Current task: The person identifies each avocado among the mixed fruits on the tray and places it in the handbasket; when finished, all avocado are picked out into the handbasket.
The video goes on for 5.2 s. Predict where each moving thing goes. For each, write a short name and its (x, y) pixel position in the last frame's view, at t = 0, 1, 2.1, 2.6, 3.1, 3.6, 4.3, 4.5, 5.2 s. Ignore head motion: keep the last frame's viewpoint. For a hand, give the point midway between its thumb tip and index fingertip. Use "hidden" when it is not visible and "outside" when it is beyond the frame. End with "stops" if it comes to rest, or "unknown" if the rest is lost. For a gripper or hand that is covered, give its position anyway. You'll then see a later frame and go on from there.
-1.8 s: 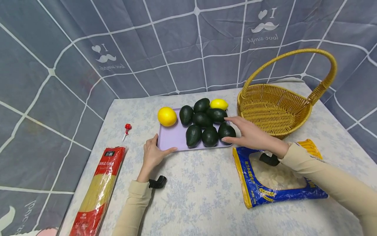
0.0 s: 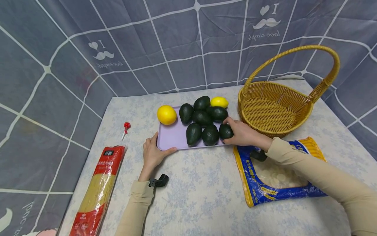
dark green avocado: (226, 131) (230, 132) (272, 90) (264, 91) (258, 98) (253, 100) stops
right hand: (222, 133) (225, 130) (275, 86) (265, 86) (256, 92) (252, 94) (251, 94) (250, 94) (256, 95)

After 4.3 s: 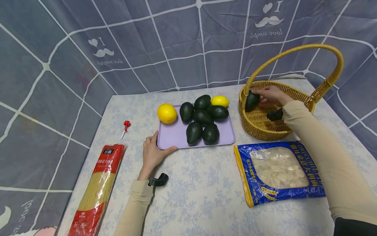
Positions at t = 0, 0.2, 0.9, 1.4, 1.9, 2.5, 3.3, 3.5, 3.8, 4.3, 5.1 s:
right hand: (252, 94) (252, 94) (258, 94) (258, 94) (261, 95) (266, 95) (252, 114) (240, 121) (226, 126) (216, 130) (212, 128)

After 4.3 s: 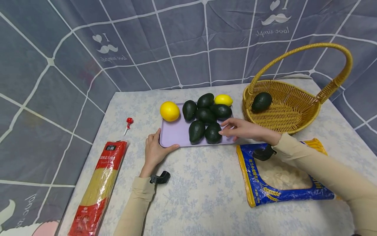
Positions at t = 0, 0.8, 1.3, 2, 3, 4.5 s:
dark green avocado: (213, 133) (213, 134) (213, 133) (214, 133) (218, 131) (284, 92)
right hand: (220, 129) (215, 127) (213, 125) (213, 125) (218, 123) (286, 89)

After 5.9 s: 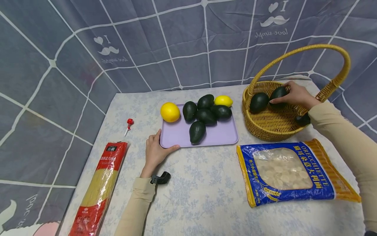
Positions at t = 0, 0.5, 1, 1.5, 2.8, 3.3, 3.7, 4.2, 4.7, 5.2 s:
right hand: (277, 93) (275, 93) (274, 93) (272, 92) (281, 90) (278, 87) (250, 94) (210, 110) (197, 122) (195, 125)

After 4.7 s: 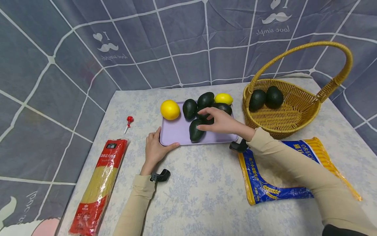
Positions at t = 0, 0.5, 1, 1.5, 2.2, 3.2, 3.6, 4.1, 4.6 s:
dark green avocado: (197, 130) (197, 130) (197, 130) (197, 130) (197, 131) (204, 128) (222, 115) (266, 99) (297, 88)
right hand: (197, 120) (195, 124) (195, 124) (192, 125) (191, 126) (199, 124) (218, 109) (264, 92) (297, 82)

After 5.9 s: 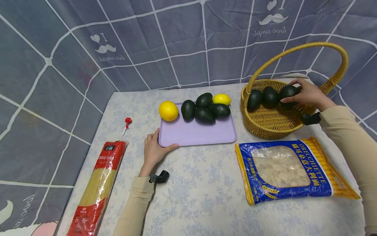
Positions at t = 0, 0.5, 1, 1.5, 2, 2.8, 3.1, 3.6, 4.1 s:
dark green avocado: (288, 98) (288, 99) (287, 102) (286, 104) stops
right hand: (284, 92) (283, 94) (283, 97) (286, 98) (288, 98) (284, 97) (284, 94) (263, 100) (232, 101)

